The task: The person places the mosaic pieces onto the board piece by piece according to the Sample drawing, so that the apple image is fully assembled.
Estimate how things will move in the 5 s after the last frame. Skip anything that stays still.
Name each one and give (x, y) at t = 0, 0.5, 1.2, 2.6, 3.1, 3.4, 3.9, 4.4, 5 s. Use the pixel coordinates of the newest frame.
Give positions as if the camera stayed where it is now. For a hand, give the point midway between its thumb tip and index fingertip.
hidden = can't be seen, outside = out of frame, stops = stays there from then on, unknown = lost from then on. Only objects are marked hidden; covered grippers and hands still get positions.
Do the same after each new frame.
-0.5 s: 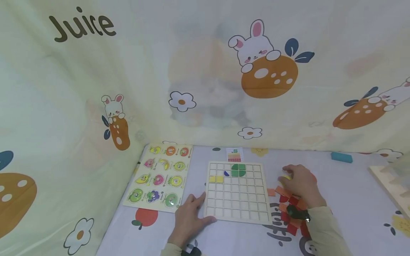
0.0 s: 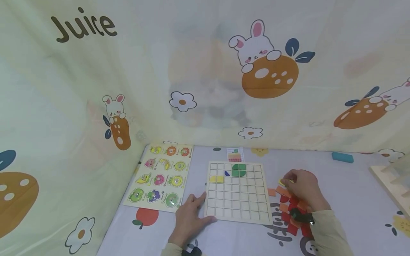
yellow square tile: (283, 183) (284, 180) (249, 171) (228, 179) stops
yellow square tile: (290, 182) (290, 182) (290, 182) (290, 182) (290, 182) (290, 182) (290, 182) (287, 180) (274, 172)
right hand: (287, 180) (282, 179) (251, 170) (233, 178) (234, 177) (260, 173) (293, 183) (290, 180) (278, 170)

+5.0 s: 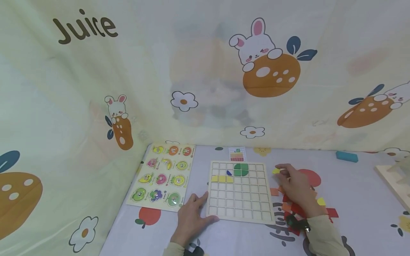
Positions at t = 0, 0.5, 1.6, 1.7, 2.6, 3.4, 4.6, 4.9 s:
yellow square tile: (276, 171) (246, 176) (238, 180) stops
yellow square tile: (296, 186) (296, 186) (296, 186) (296, 186) (294, 184) (263, 176) (245, 179) (245, 180)
right hand: (281, 169) (253, 173) (249, 174) (256, 171) (300, 183) (268, 174) (252, 178) (265, 175)

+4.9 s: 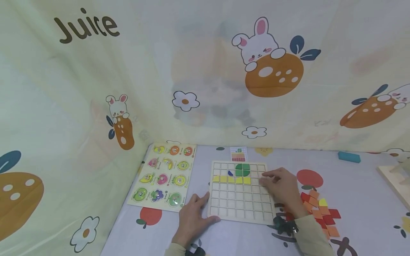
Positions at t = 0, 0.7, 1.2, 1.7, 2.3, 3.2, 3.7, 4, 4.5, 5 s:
yellow quarter-circle tile: (323, 203) (323, 203) (323, 203) (323, 203) (323, 203) (323, 203) (323, 203) (323, 203) (311, 208) hidden
orange square tile: (314, 194) (314, 194) (313, 194) (310, 184) (304, 184) (308, 188) stops
right hand: (267, 175) (320, 199) (318, 194) (313, 184) (308, 180) (322, 203) (317, 187) (314, 181) (317, 201) (316, 195)

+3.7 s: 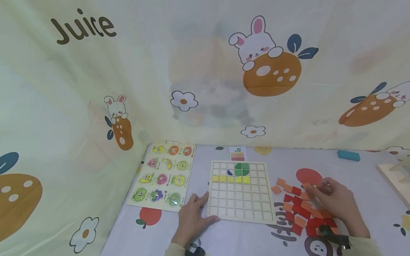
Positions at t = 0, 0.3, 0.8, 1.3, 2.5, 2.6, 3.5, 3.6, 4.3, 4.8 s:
yellow quarter-circle tile: (319, 204) (319, 204) (310, 207) hidden (258, 179) (256, 179) stops
right hand: (316, 186) (314, 180) (316, 200) (316, 194) (258, 177) (258, 178) (258, 179) (258, 179) (274, 172) (293, 185)

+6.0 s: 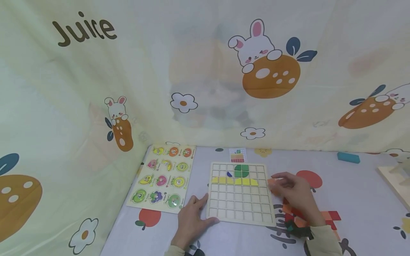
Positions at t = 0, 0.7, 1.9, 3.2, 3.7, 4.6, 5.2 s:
orange square tile: (272, 183) (256, 190) stops
orange square tile: hidden hidden hidden (280, 183) (267, 185) (258, 196) (257, 198)
right hand: (275, 178) (261, 187) (259, 185) (283, 179) (271, 184) (263, 195) (284, 185)

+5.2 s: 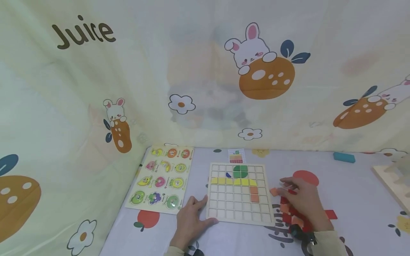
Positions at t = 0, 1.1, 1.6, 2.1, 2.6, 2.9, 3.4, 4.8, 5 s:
orange square tile: (274, 191) (274, 184) (254, 184) (247, 188) stops
right hand: (281, 184) (276, 178) (258, 181) (252, 184) (251, 185) (251, 185) (275, 181) (301, 198) (303, 198)

